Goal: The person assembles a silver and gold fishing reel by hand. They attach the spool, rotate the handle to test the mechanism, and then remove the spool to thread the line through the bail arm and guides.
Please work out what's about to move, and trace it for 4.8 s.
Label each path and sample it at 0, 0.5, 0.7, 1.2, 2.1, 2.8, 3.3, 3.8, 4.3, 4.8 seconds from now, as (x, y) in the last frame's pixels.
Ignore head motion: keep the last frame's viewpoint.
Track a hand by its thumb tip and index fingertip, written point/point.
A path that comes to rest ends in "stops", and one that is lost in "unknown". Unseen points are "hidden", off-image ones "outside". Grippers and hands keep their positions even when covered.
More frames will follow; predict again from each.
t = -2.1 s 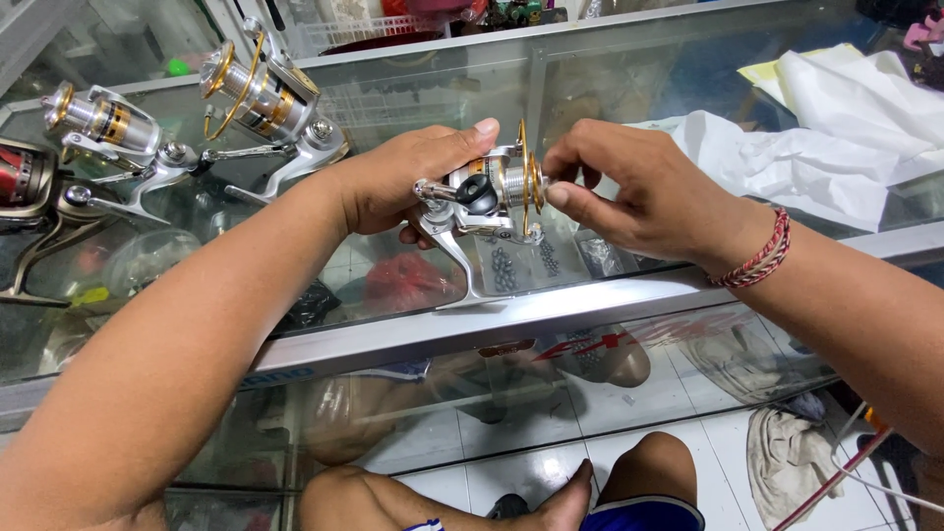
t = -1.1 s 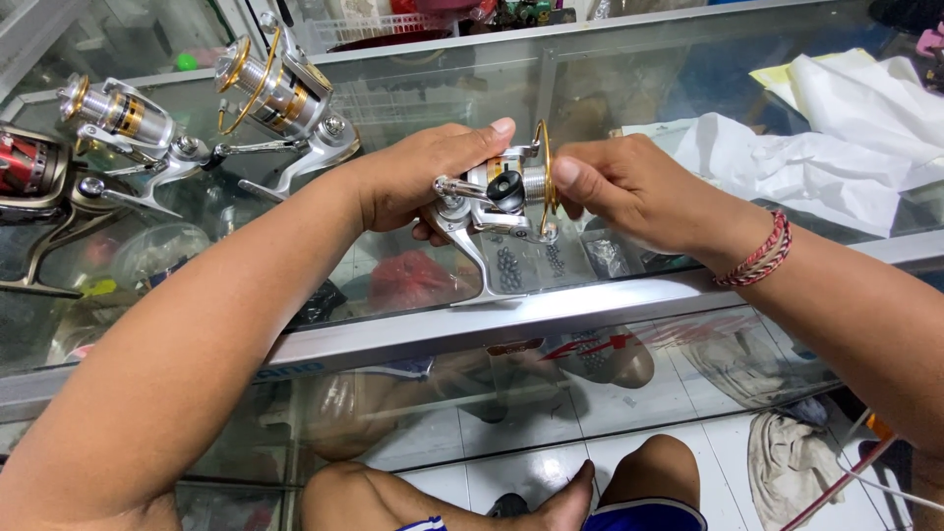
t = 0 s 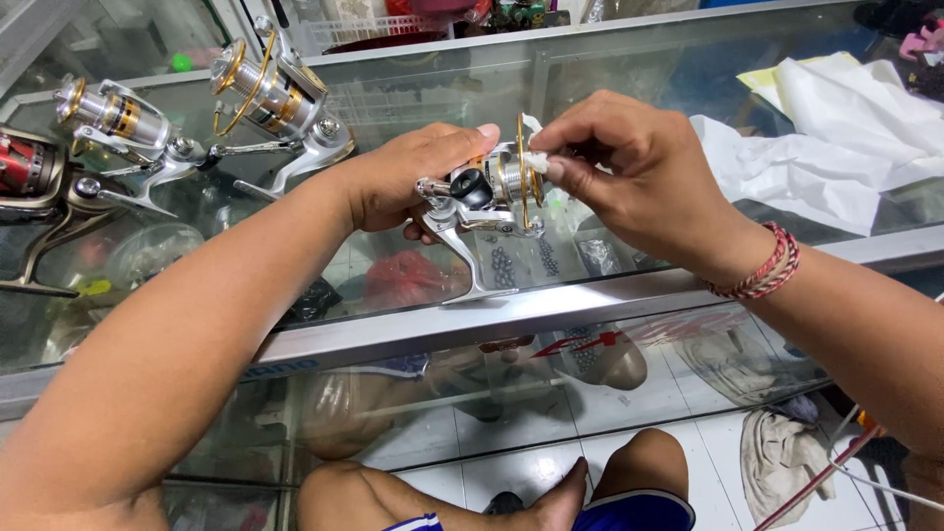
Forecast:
silver and gold fishing reel: (478, 192) (508, 140) (478, 87) (483, 93) (487, 106) (685, 35) (706, 10) (748, 30) (750, 22) (754, 32)
silver and gold fishing reel: (298, 112) (298, 112) (298, 112) (298, 112) (298, 112) (298, 112) (298, 112) (298, 112) (325, 114) (478, 156)
small crumpled white tissue: (537, 150) (546, 73) (550, 95) (522, 145) hidden (591, 181) stops
silver and gold reel spool: (258, 86) (258, 86) (258, 86) (258, 86) (258, 86) hidden hidden hidden hidden (475, 109)
left hand: (501, 129)/(481, 198) (516, 166)/(530, 125) (527, 142)/(490, 65) (513, 126)/(472, 69) (515, 182)/(519, 101) unknown
right hand: (535, 164)/(537, 154) (558, 84)/(560, 52) (568, 110)/(579, 71) (525, 165)/(543, 163) (585, 210)/(555, 201) (683, 109)/(685, 104) (706, 68)/(711, 71) (747, 87)/(743, 88) (731, 69)/(739, 52) (555, 190)/(532, 131)

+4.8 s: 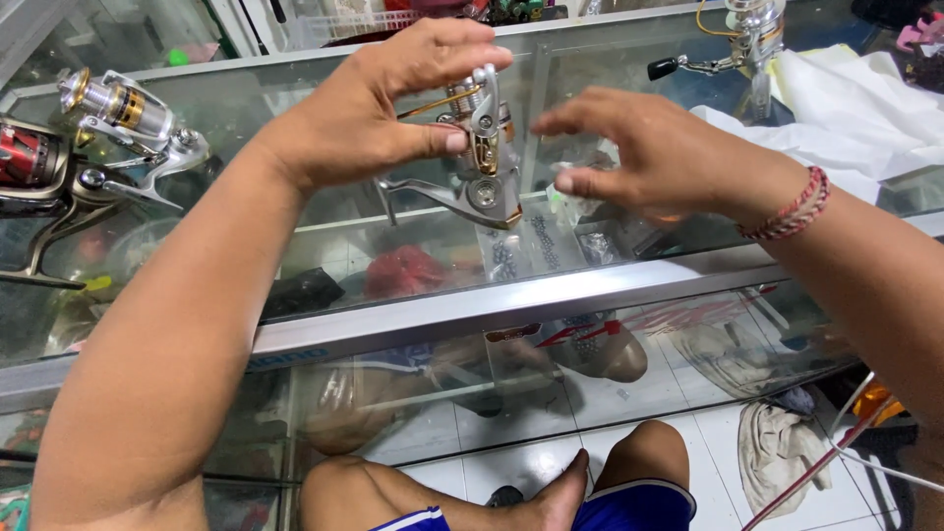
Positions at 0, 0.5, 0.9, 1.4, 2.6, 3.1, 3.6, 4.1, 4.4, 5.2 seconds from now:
silver and gold fishing reel: (484, 153) (507, 141) (510, 132) (498, 139) (490, 142) (488, 146) (479, 146) (489, 154) (496, 163) (496, 161)
silver and gold reel spool: (479, 106) (510, 100) (521, 96) (516, 120) (520, 148) (519, 147) (515, 150) (523, 160) stops
round silver drag knob: hidden hidden hidden (531, 100) hidden (537, 152) (538, 155) (542, 161) (546, 165) (552, 163)
left hand: (461, 145)/(505, 64) (480, 137)/(499, 47) (448, 106)/(456, 131) (490, 214)/(498, 117) (485, 161)/(498, 112) (518, 166)/(501, 120) (517, 150)/(488, 104) (513, 156)/(500, 120) (511, 156)/(509, 117) (517, 156)/(510, 123)
right hand: (557, 187)/(533, 129) (519, 192)/(499, 45) (494, 181)/(525, 74) (565, 107)/(544, 112) (553, 147)/(555, 155) (545, 151)/(528, 133) (540, 168)/(530, 139) (549, 162)/(534, 144) (537, 164)/(538, 143) (538, 179)/(542, 148)

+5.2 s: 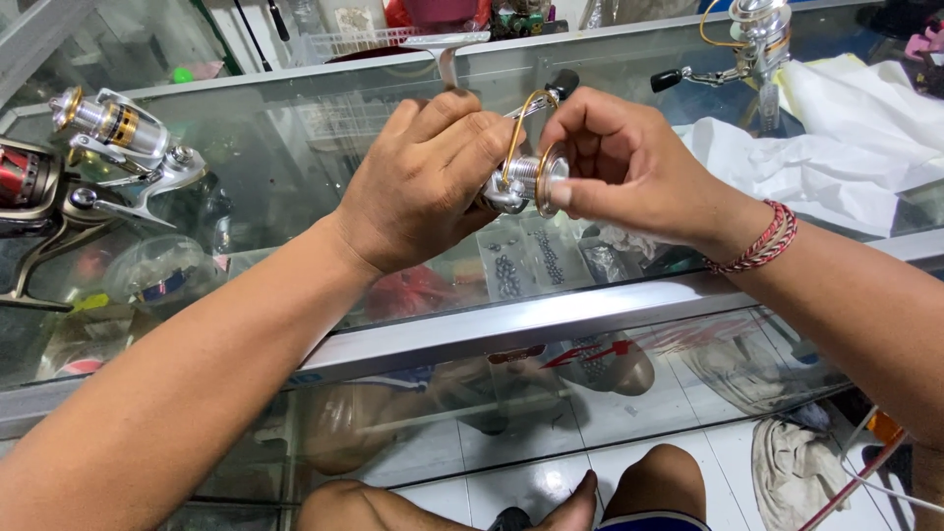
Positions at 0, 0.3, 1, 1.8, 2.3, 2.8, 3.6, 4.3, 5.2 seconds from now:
right hand: (542, 193)/(547, 162) (549, 176)/(552, 162) (560, 161)/(549, 156) (559, 183)/(550, 157) (563, 168)/(553, 156) (559, 161)/(551, 158) (550, 190)/(554, 166) (564, 183)/(558, 161) (555, 170)/(570, 160)

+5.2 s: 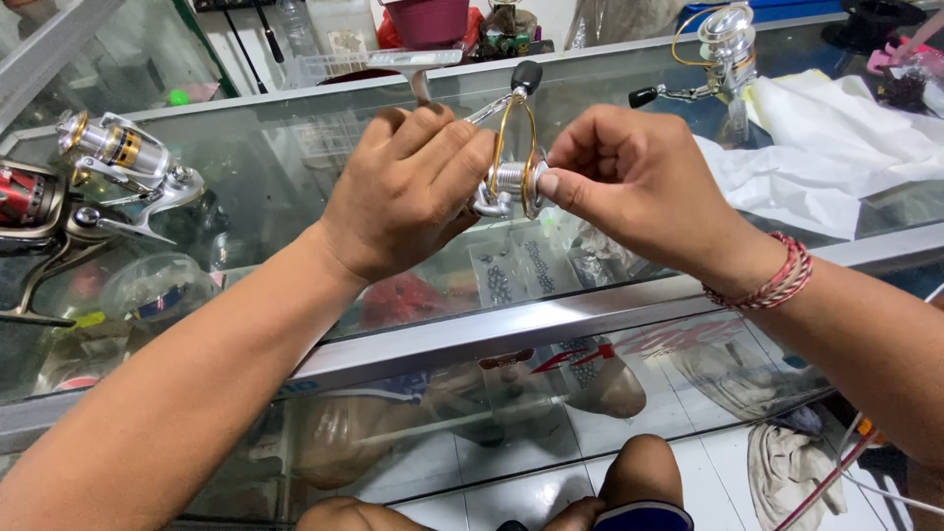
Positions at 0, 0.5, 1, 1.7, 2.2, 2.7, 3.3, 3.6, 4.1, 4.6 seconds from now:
silver and gold fishing reel: (490, 177) (491, 175) (486, 175) (485, 182) (466, 183) (464, 180) (450, 164) (456, 163) (437, 157) (469, 242)
silver and gold reel spool: (516, 178) (518, 175) (516, 174) (510, 184) (494, 185) (499, 181) (561, 118) (602, 134) (595, 143) (595, 143)
round silver drag knob: (543, 180) (542, 178) (538, 177) (536, 186) (573, 183) (563, 201) stops
left hand: (500, 169)/(488, 143) (496, 162)/(488, 137) (479, 151)/(479, 137) (496, 172)/(482, 144) (471, 174)/(468, 146) (499, 197)/(470, 140) (472, 198)/(447, 122) (490, 201)/(453, 121) (460, 182)/(439, 115) (440, 270)/(516, 193)
right hand: (538, 184)/(552, 174) (541, 192)/(548, 176) (533, 188)/(537, 177) (541, 197)/(540, 188) (600, 187)/(587, 179) (569, 189)/(565, 165) (567, 146)/(565, 68) (587, 147)/(591, 95) (561, 152)/(542, 106) (564, 241)/(509, 215)

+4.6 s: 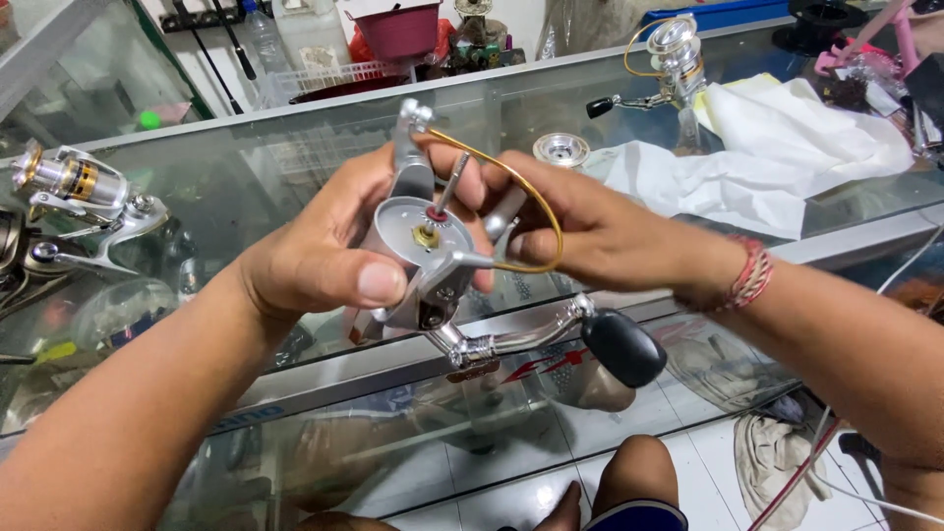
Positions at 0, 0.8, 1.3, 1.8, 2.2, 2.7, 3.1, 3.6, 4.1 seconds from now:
silver and gold fishing reel: (428, 251) (426, 161) (478, 144) (488, 134) (487, 129) (490, 123) (442, 161) (505, 112) (490, 98)
left hand: (395, 280)/(473, 201) (412, 227)/(398, 147) (414, 260)/(415, 227) (395, 252)/(357, 262) (421, 234)/(395, 257) (395, 181)/(410, 125) (433, 224)/(453, 108) (438, 195)/(438, 202) (436, 168)/(417, 168)
right hand: (516, 246)/(470, 222) (507, 258)/(495, 259) (512, 242)/(573, 259) (529, 240)/(575, 264) (523, 225)/(571, 257) (530, 223)/(564, 261) (475, 258)/(536, 279) (536, 146)/(581, 197) (521, 193)/(564, 244)

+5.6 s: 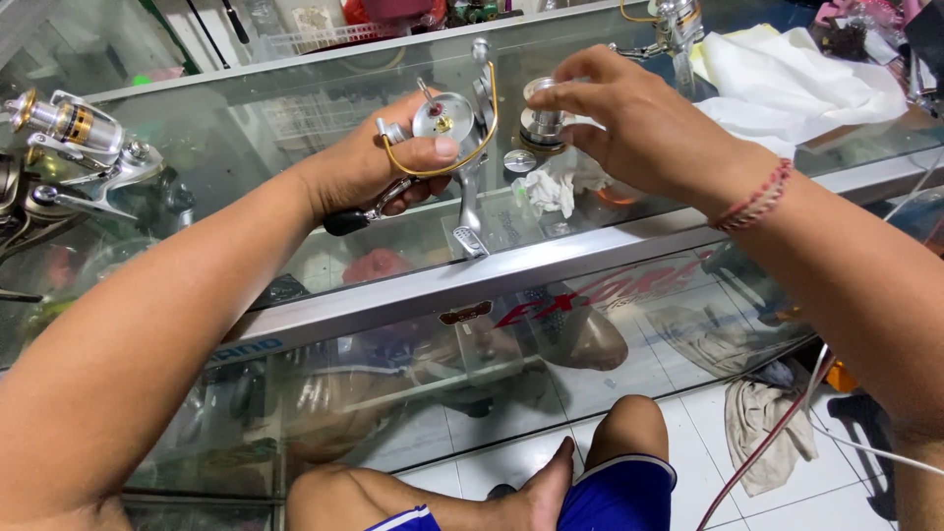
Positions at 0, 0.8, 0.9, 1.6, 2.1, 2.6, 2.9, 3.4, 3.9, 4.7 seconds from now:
left hand: (457, 147)/(455, 137) (447, 155)/(447, 148) (452, 174)/(453, 144) (457, 191)/(446, 142) (462, 191)/(448, 149) (463, 191)/(447, 157) (467, 187)/(448, 159) (461, 183)/(450, 153) (464, 155)/(460, 134) (451, 156)/(453, 169)
right hand: (568, 130)/(532, 98) outside outside/(497, 527) (478, 168)/(502, 164) (468, 165)/(501, 175) (467, 162)/(498, 171) (469, 157)/(497, 168) (478, 160)/(493, 160) (489, 123)/(514, 149) (486, 141)/(503, 154)

